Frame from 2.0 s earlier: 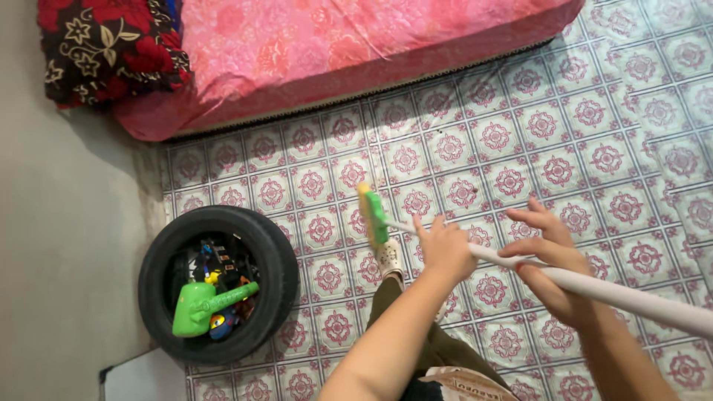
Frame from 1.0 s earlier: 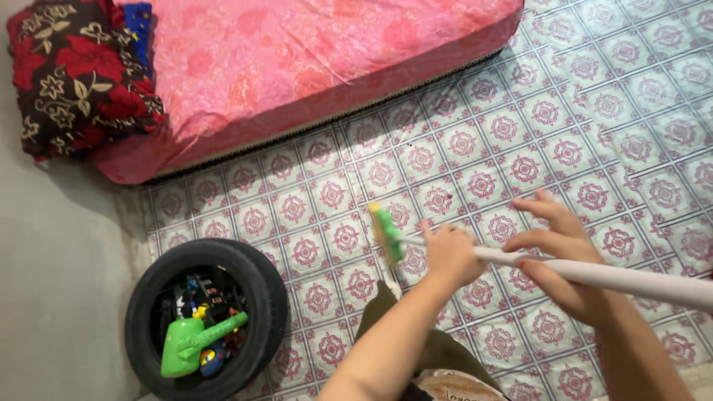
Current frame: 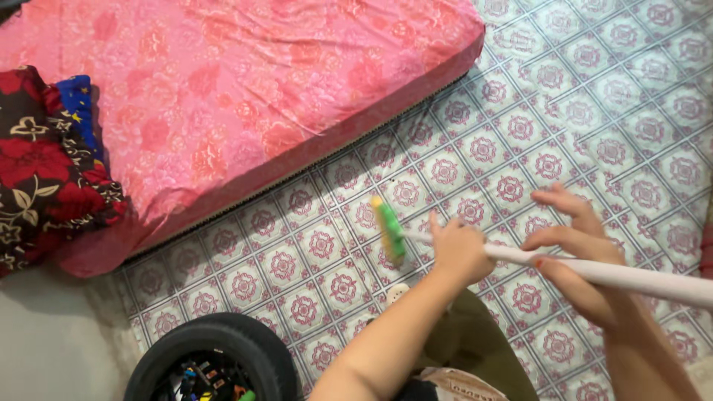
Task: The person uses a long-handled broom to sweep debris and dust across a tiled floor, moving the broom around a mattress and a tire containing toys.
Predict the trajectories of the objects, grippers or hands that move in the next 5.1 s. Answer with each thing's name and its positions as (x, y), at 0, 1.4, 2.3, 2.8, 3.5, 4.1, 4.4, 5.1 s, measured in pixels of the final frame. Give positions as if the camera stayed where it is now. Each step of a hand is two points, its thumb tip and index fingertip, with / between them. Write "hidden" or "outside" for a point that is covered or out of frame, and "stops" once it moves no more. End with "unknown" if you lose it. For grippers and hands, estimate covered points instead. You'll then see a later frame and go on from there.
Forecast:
long-handled broom with green and yellow head: (501, 253) (536, 126) (513, 48) (527, 42) (541, 54) (531, 177) (458, 286) (407, 224)
left hand: (493, 247)/(481, 247) (523, 139)/(516, 139) (509, 72)/(500, 79) (508, 75)/(501, 76) (533, 75)/(525, 79) (514, 188)/(508, 184) (443, 284)/(456, 282) (410, 216)/(414, 219)
right hand: (537, 264)/(527, 251) (571, 113)/(561, 99) (537, 12)/outside (557, 4)/outside (559, 29)/(565, 14) (580, 167)/(576, 163) (500, 298)/(506, 292) (406, 247)/(421, 247)

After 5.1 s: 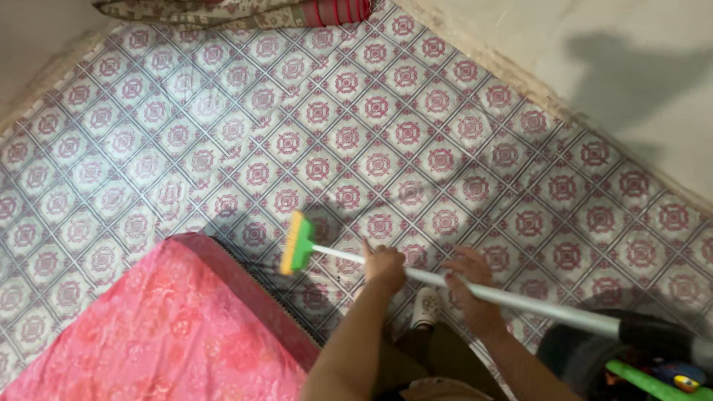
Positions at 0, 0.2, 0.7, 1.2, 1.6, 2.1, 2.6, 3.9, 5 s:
long-handled broom with green and yellow head: (421, 275) (417, 268) (420, 271) (403, 271) (412, 277) (441, 278) (464, 260) (531, 154) (619, 22)
left hand: (405, 270)/(404, 264) (402, 269)/(400, 262) (417, 277)/(417, 268) (396, 271)/(399, 265) (398, 278)/(399, 273) (427, 281)/(425, 272) (449, 263)/(448, 254) (505, 165)/(501, 163) (589, 66)/(580, 64)
right hand: (454, 276)/(450, 263) (458, 271)/(451, 252) (432, 266)/(424, 252) (420, 266)/(418, 256) (431, 282)/(430, 270) (479, 296)/(469, 281) (496, 257)/(489, 243) (598, 126)/(596, 112) outside

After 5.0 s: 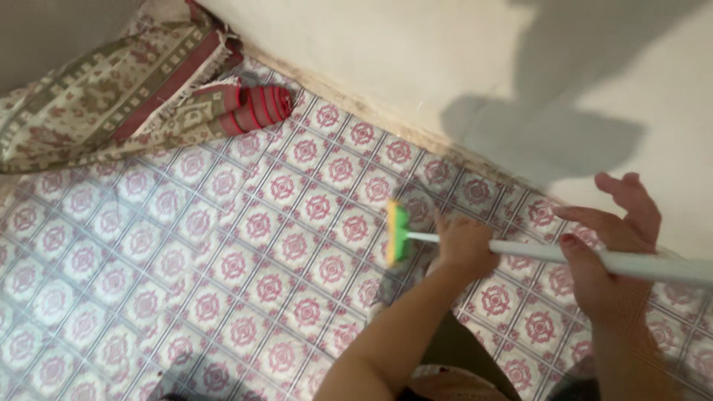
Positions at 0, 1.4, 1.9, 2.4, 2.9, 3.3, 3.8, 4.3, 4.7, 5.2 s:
long-handled broom with green and yellow head: (508, 247) (446, 88) (422, 38) (366, 67) outside outside (310, 3) (303, 2) outside (275, 10)
left hand: (496, 253)/(487, 245) (442, 110)/(438, 106) (423, 72)/(421, 74) (360, 95)/(356, 96) (373, 11)/(369, 19) (349, 2)/(347, 15) (309, 24)/(305, 11) (308, 29)/(306, 23) (308, 25)/(308, 22) (293, 55)/(288, 55)
right hand: (563, 237)/(556, 222) (459, 50)/(447, 40) outside (386, 25)/(379, 20) outside outside outside outside outside outside

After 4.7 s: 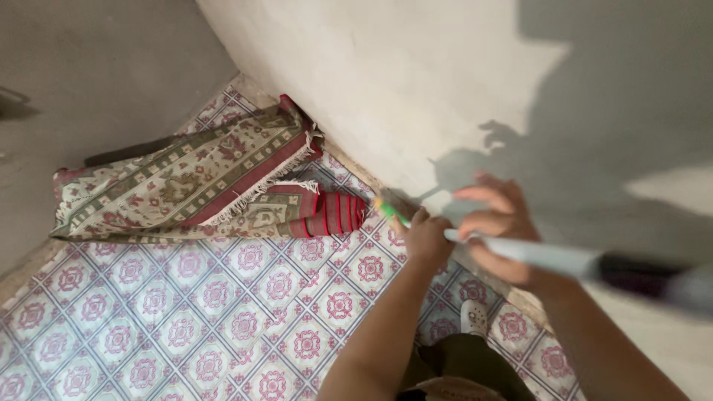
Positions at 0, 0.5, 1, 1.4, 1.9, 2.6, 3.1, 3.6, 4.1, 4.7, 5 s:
long-handled broom with green and yellow head: (455, 235) (436, 254) (407, 286) (521, 305) outside outside outside outside outside outside outside
left hand: (452, 239)/(449, 232) (428, 270)/(421, 264) (395, 295)/(391, 292) (500, 306)/(500, 296) outside/(617, 389) outside/(645, 397) outside/(622, 389) outside outside outside outside
right hand: (467, 236)/(468, 240) (458, 245)/(462, 248) (426, 276)/(428, 277) (573, 322)/(576, 320) outside outside outside outside outside outside outside

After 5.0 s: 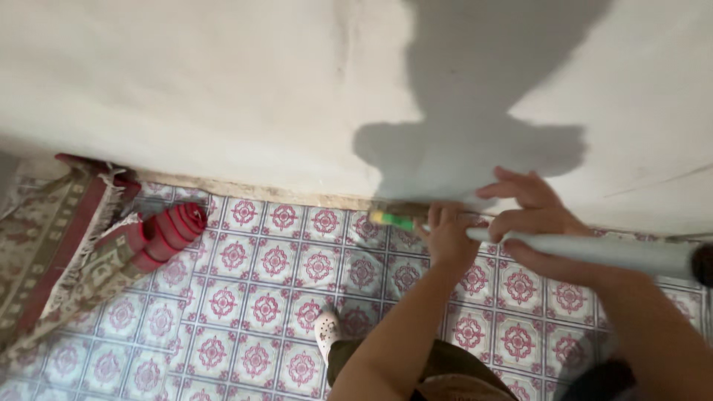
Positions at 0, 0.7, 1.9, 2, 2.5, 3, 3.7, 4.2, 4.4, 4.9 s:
long-handled broom with green and yellow head: (479, 234) (481, 218) (295, 319) (283, 330) (243, 272) (206, 248) (189, 241) (131, 185) (119, 193) (48, 253)
left hand: (477, 235)/(478, 226) (475, 226)/(469, 212) (301, 322)/(301, 317) (286, 328)/(284, 323) (273, 274)/(265, 263) (231, 259)/(228, 255) (211, 250)/(212, 246) (172, 185)/(177, 190) (165, 195)/(166, 194) (96, 259)/(98, 254)
right hand: (492, 247)/(487, 250) (506, 221)/(508, 222) (290, 315)/(285, 316) (277, 325)/(273, 324) (212, 257)/(196, 256) (183, 221)/(172, 221) (158, 218)/(146, 218) (55, 159)/(27, 155) (40, 179)/(16, 177) outside

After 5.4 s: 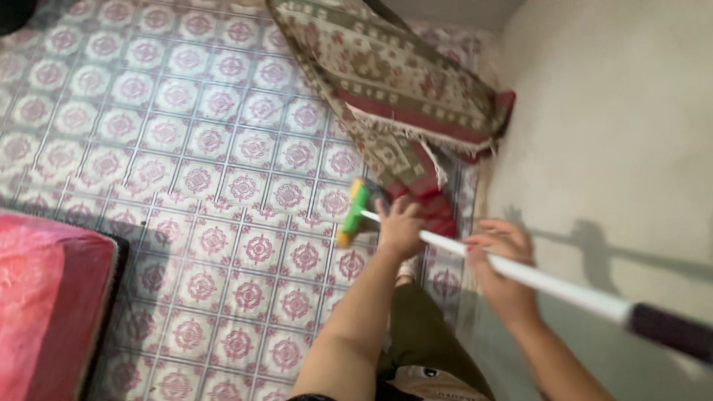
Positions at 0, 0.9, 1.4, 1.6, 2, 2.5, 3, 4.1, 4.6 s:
long-handled broom with green and yellow head: (439, 241) (375, 142) (279, 194) (271, 261) (200, 242) (221, 288) (110, 223) (68, 273) (129, 328)
left hand: (424, 243)/(427, 227) (366, 146)/(363, 141) (303, 208)/(296, 213) (302, 272)/(294, 274) (228, 234)/(226, 235) (250, 284)/(243, 292) (155, 226)/(157, 229) (128, 273)/(127, 276) (172, 316)/(173, 317)
right hand: (474, 252)/(473, 244) (402, 129)/(410, 126) (249, 118)/(262, 122) (235, 233)/(246, 223) (163, 251)/(169, 231) (168, 277)/(170, 267) (32, 204)/(45, 191) outside (59, 335)/(59, 325)

